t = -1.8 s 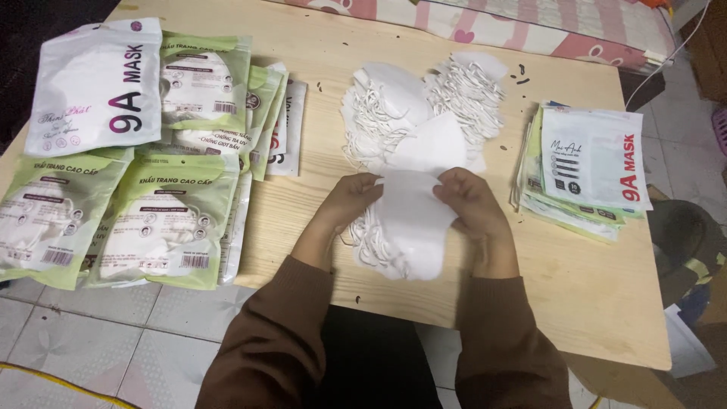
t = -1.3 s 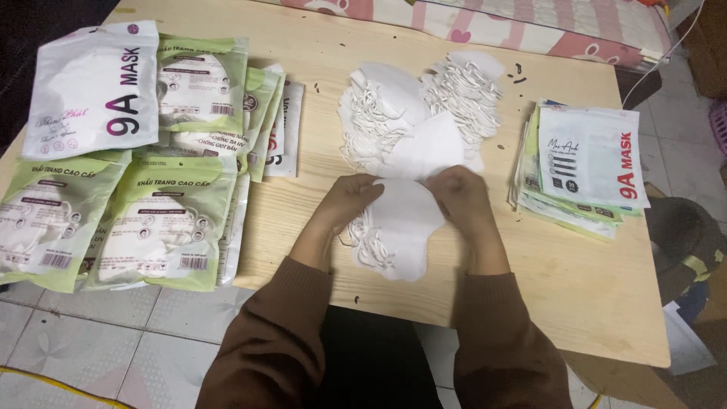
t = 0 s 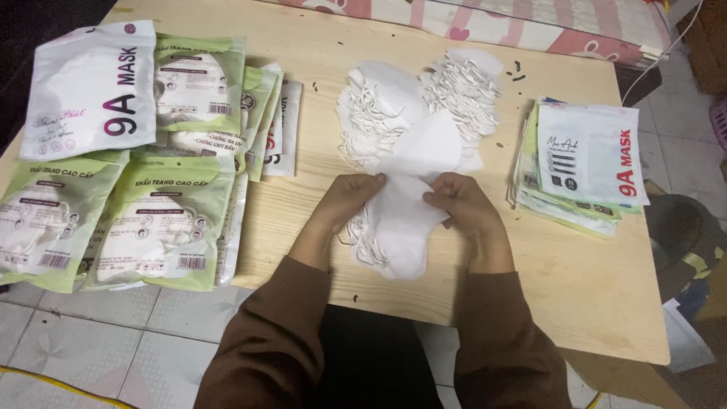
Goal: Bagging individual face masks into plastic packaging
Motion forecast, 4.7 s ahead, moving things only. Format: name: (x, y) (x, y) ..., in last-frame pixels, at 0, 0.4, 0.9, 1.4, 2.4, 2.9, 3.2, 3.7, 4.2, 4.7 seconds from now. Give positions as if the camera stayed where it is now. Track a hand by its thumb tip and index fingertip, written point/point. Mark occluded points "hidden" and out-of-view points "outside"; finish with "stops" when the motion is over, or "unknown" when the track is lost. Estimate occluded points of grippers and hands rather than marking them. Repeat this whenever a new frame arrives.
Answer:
stack of white face masks: (394, 229) (393, 229) (394, 226) (394, 231) (377, 207) (373, 202) (371, 197) (390, 209) stops
small pile of folded white masks: hidden hidden hidden hidden (415, 238) (402, 251) (425, 209) (445, 155) (447, 150) (447, 150)
white folded face mask: (427, 145) (424, 148) (458, 148) (410, 215) hidden hidden hidden hidden hidden hidden
left hand: (385, 178)/(389, 184) (386, 184)/(390, 183) (380, 178)/(384, 174) (369, 179)/(377, 180) (345, 163)/(348, 160) (341, 159)/(345, 155) (340, 161)/(345, 157) (370, 174)/(372, 170) stops
right hand: (425, 199)/(432, 196) (450, 164)/(469, 155) (502, 156)/(505, 154) (440, 181)/(440, 177) (452, 173)/(461, 179) (393, 221)/(408, 189) (415, 195)/(428, 180) (449, 168)/(478, 149) (455, 167)/(471, 152) (455, 170)/(471, 153)

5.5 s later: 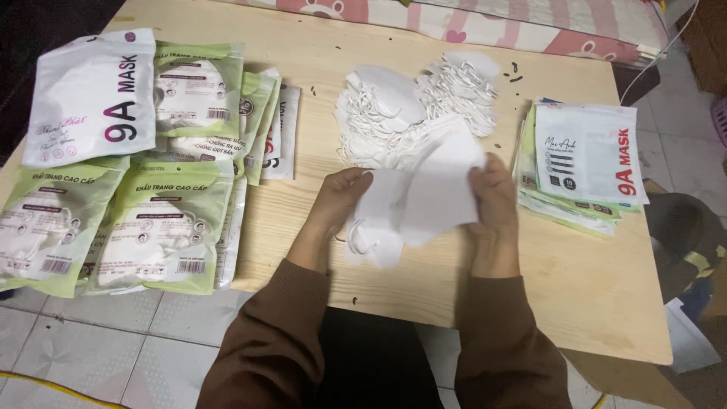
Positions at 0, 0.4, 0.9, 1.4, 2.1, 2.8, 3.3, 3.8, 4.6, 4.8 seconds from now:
white folded face mask: (441, 193) (395, 211) (390, 219) hidden hidden hidden hidden hidden hidden hidden
white folded face mask: hidden hidden (446, 160) (446, 160) (457, 165) (392, 218) hidden hidden hidden hidden
right hand: (472, 170)/(475, 163) (409, 190)/(412, 183) (400, 198)/(400, 188) (453, 174)/(476, 157) (500, 153)/(505, 154) (404, 185)/(408, 179) (459, 164)/(483, 149) (457, 173)/(470, 163) (479, 158)/(483, 152) (492, 152)/(488, 148)

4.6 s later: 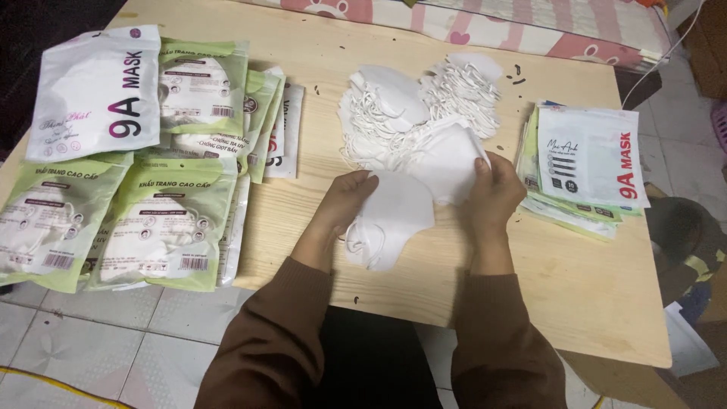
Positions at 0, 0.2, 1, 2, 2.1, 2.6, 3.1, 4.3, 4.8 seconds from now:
stack of white face masks: (390, 217) (389, 217) (388, 222) (391, 215) (390, 215) (378, 218) (389, 218) (378, 189) (342, 175)
white folded face mask: (448, 164) (453, 166) (394, 217) hidden hidden hidden hidden hidden hidden
white folded face mask: hidden hidden (454, 157) (449, 161) (456, 162) (427, 204) (396, 212) hidden hidden
white folded face mask: hidden hidden hidden hidden hidden hidden hidden (373, 238) (375, 223)
left hand: (377, 180)/(383, 178) (377, 179)/(384, 178) (378, 177)/(385, 172) (379, 182)/(383, 172) (378, 182)/(382, 173) (379, 179)/(384, 172) (375, 174)/(383, 171) (355, 159)/(356, 149) (325, 152)/(330, 142)
right hand: (482, 159)/(486, 154) (495, 154)/(492, 150) (408, 187)/(412, 181) (471, 158)/(479, 156) (487, 156)/(492, 156) (443, 171)/(444, 170) (410, 183)/(413, 179) (472, 168)/(484, 159) (393, 225)/(395, 210)

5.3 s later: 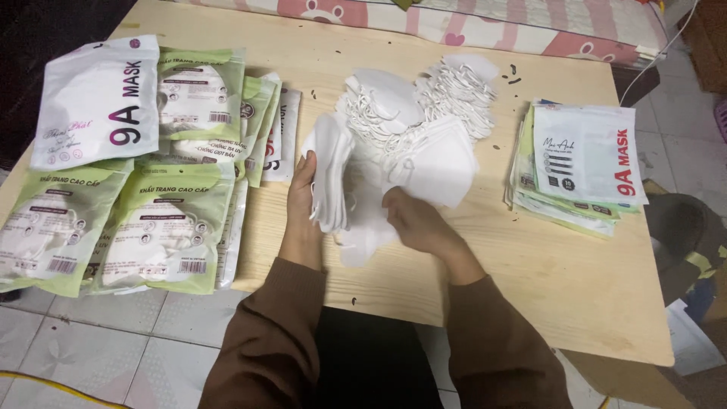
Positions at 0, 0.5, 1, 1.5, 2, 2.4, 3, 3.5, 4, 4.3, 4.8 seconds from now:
stack of white face masks: (329, 174) (377, 205) (374, 211) (383, 214) (383, 214) (378, 216) (383, 222) stops
white folded face mask: (370, 225) (423, 205) (446, 169) (441, 163) (440, 171) (441, 193) (390, 219) hidden hidden hidden hidden
white folded face mask: hidden hidden hidden hidden hidden hidden (442, 157) (442, 157) (437, 165) (458, 164) (390, 216)
left hand: (316, 160)/(321, 149) (356, 170)/(356, 160) (356, 170)/(367, 170) (369, 181)/(372, 170) (373, 182)/(376, 171) (372, 182)/(376, 171) (376, 177)/(384, 173) (377, 187)/(380, 176) stops
right hand: (393, 215)/(388, 207) (434, 193)/(436, 176) (407, 205)/(393, 200) (445, 174)/(441, 168) (452, 177)/(462, 172) (467, 163)/(468, 163) (398, 194)/(400, 189) (450, 172)/(464, 158) (449, 178)/(461, 175) (494, 154)/(496, 154) (399, 196)/(402, 189)

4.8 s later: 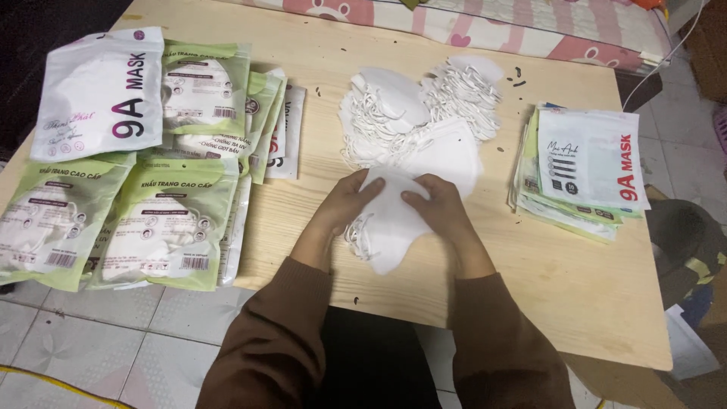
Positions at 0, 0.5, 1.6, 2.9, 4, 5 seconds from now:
stack of white face masks: (386, 220) (388, 222) (387, 222) (387, 220) (393, 241) (405, 269)
white folded face mask: (446, 156) (442, 159) (393, 218) hidden hidden hidden
left hand: (383, 183)/(387, 174) (382, 192)/(384, 175) (380, 179)/(384, 173) (374, 178)/(377, 171) (353, 228)/(370, 220) (368, 242)/(369, 234)
right hand: (402, 196)/(405, 189) (455, 175)/(477, 161) (407, 191)/(407, 185) (413, 188)/(414, 179) (417, 265)/(406, 229) (412, 267)/(413, 255)

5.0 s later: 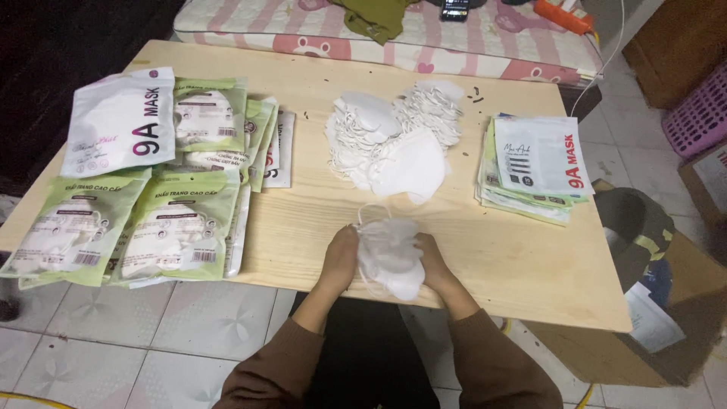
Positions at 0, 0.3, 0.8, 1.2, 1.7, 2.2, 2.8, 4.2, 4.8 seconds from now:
stack of white face masks: (389, 256) (374, 260) (365, 223) (373, 186) (363, 190) (358, 193) (352, 195) (349, 196) (355, 200)
left hand: (353, 229)/(355, 227) (335, 225)/(364, 230) (361, 221)/(363, 194) (356, 168)/(360, 171) (338, 170)/(340, 157) (339, 160)/(347, 182) (337, 163)/(361, 166) (331, 168)/(356, 169) (339, 171)/(361, 174)
right hand: (395, 254)/(395, 246) (395, 248)/(383, 233) (381, 216)/(371, 183) (375, 182)/(382, 171) (362, 192)/(371, 178) (384, 173)/(374, 173) (377, 193)/(373, 177) (374, 196)/(371, 178) (381, 190)/(369, 188)

